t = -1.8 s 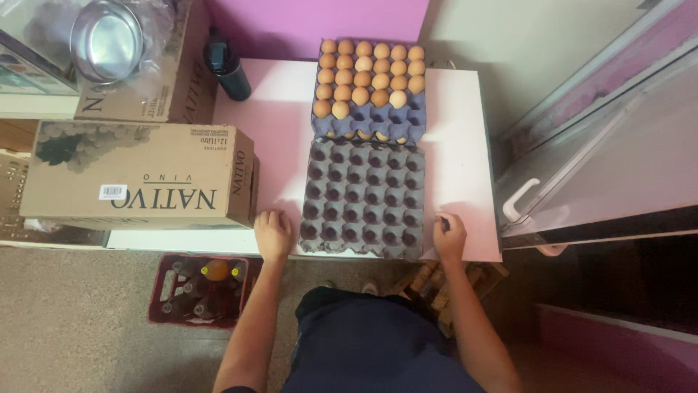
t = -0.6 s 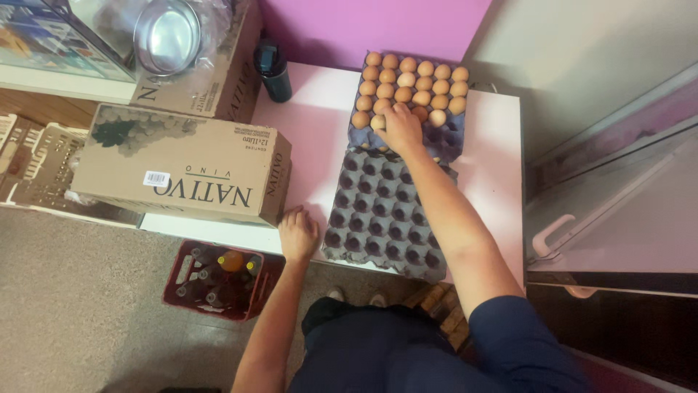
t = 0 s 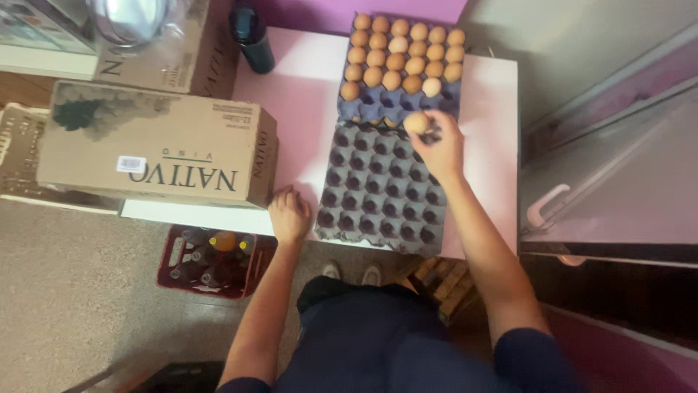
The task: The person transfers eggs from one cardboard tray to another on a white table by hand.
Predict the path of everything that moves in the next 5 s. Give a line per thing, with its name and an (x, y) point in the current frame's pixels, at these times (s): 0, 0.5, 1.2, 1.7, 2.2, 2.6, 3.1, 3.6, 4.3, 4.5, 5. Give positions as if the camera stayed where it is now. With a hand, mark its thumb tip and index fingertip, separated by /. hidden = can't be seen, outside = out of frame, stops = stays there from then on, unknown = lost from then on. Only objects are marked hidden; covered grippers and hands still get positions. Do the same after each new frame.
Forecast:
light tan egg: (416, 123) (435, 216) (432, 233) (431, 231) (432, 232) (430, 232) (430, 232) (430, 233) hidden hidden hidden
right hand: (411, 135)/(426, 112) (429, 223)/(444, 207) (427, 242)/(438, 225) (429, 244)/(435, 226) (429, 243)/(440, 224) (429, 245)/(439, 226) (431, 242)/(439, 228) (432, 234)/(441, 220) (350, 100)/(357, 82) stops

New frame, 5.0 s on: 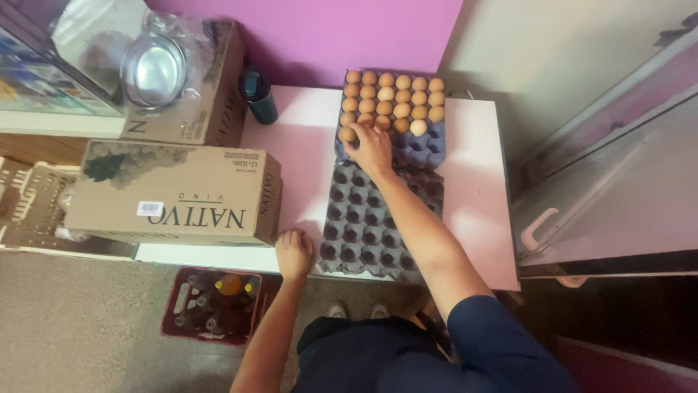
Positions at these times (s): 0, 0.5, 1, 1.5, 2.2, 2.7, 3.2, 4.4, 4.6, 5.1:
brown egg: (347, 133) (382, 194) (402, 245) (414, 261) stops
pale cream egg: (418, 128) (418, 128) (418, 128) (418, 128) (418, 128) (418, 128) (421, 113) (395, 225) (392, 249) (392, 258)
left hand: (305, 238)/(304, 235) (331, 227)/(323, 213) (403, 254)/(402, 235) (414, 272)/(415, 252) (414, 268)/(411, 249) (413, 165)/(413, 150) (420, 136)/(427, 115) (395, 235)/(396, 215) (391, 260)/(392, 241) (392, 269)/(390, 248)
right hand: (345, 143)/(349, 126) (385, 205)/(386, 186) (406, 258)/(404, 233) (416, 278)/(421, 246) (430, 264)/(444, 243) (416, 275)/(441, 245) stops

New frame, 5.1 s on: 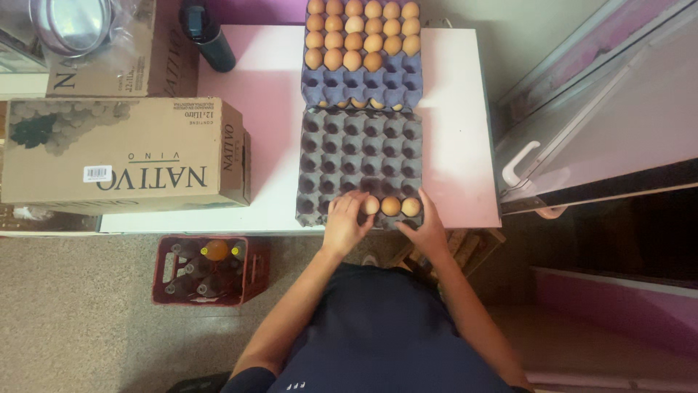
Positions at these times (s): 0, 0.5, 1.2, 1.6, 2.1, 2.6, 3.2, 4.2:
dark brown egg: (372, 62) (372, 62) (372, 62) (372, 62) (370, 64) (371, 63) (368, 108) (351, 204)
left hand: (372, 217)/(368, 195) (374, 217)/(369, 200) (351, 202)/(347, 190) (297, 198)/(291, 191) (289, 200)/(294, 194) (292, 201)/(295, 194) stops
right hand: (396, 226)/(420, 189) (396, 225)/(419, 189) (396, 205)/(400, 185) (390, 125)/(392, 115) (365, 72)/(376, 55) (366, 72)/(377, 55) (367, 120)/(372, 95) (355, 214)/(351, 194)

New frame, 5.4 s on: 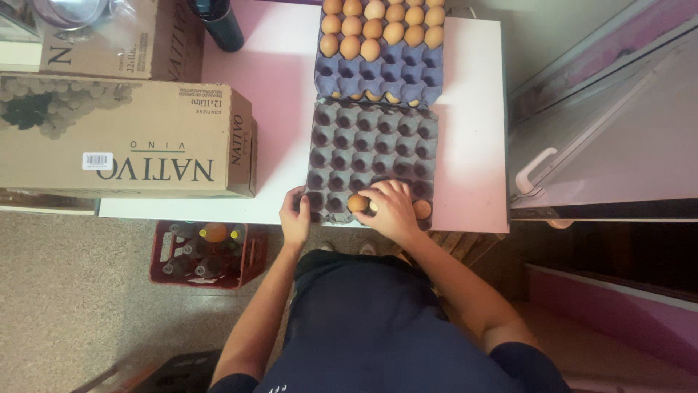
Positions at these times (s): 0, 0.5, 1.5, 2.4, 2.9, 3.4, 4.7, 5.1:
tan egg: (371, 49) (371, 49) (369, 50) (370, 97) (342, 189) (338, 204) stops
right hand: (359, 214)/(361, 195) (359, 180)/(364, 166) (365, 64)/(374, 39) (368, 111)/(377, 85) (343, 202)/(343, 178) (344, 216)/(337, 194) (339, 215)/(330, 197) (338, 214)/(335, 193)

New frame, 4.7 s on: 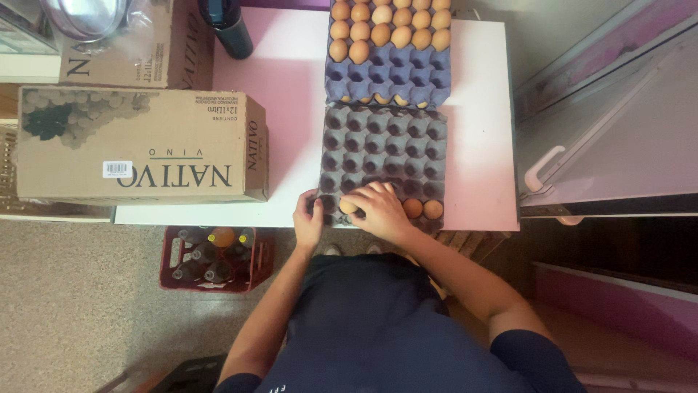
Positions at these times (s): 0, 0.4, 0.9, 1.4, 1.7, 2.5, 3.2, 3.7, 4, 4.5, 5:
brown egg: (359, 51) (359, 51) (359, 51) (359, 51) (359, 51) (358, 49) (361, 48) (334, 186) (330, 202) stops
left hand: (317, 199)/(316, 190) (317, 200)/(316, 190) (317, 199)/(316, 190) (317, 200)/(316, 191) (317, 200)/(316, 190) (317, 199)/(316, 192) (318, 200)/(317, 192) (316, 199)/(317, 190) (312, 197)/(316, 190) (317, 199)/(316, 189) (306, 185)/(312, 183)
right hand: (352, 216)/(343, 199) (351, 215)/(348, 195) (352, 214)/(351, 196) (350, 161)/(352, 149) (363, 66)/(369, 54) (353, 54)/(363, 45) (356, 54)/(367, 41) (339, 198)/(335, 175) (335, 213)/(330, 192) (331, 213)/(330, 194) (329, 213)/(330, 194)

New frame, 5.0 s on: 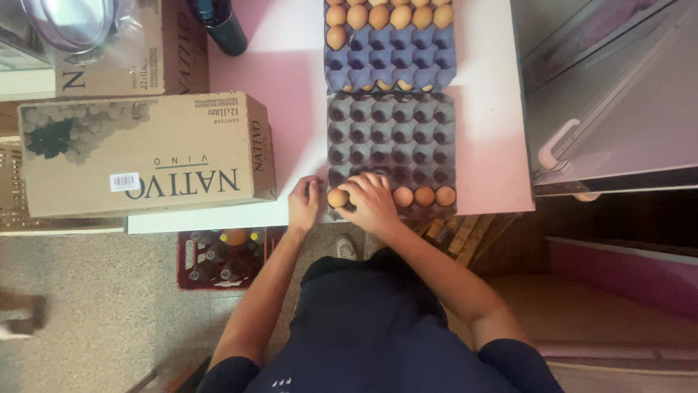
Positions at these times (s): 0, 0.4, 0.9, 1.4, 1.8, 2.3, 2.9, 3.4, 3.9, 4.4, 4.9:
brown egg: (336, 37) (336, 37) (336, 37) (334, 39) (343, 27) (449, 160) (446, 174) stops
left hand: (314, 181)/(320, 178) (309, 175)/(307, 167) stops
right hand: (340, 209)/(339, 189) (398, 120)/(401, 109) (362, 30)/(364, 20) (333, 42)/(340, 29) (340, 36)/(350, 18) (448, 170)/(454, 149) (445, 183)/(447, 165) (449, 183)/(447, 171) (448, 155)/(446, 143) (449, 25)/(451, 5) (442, 25)/(443, 11)

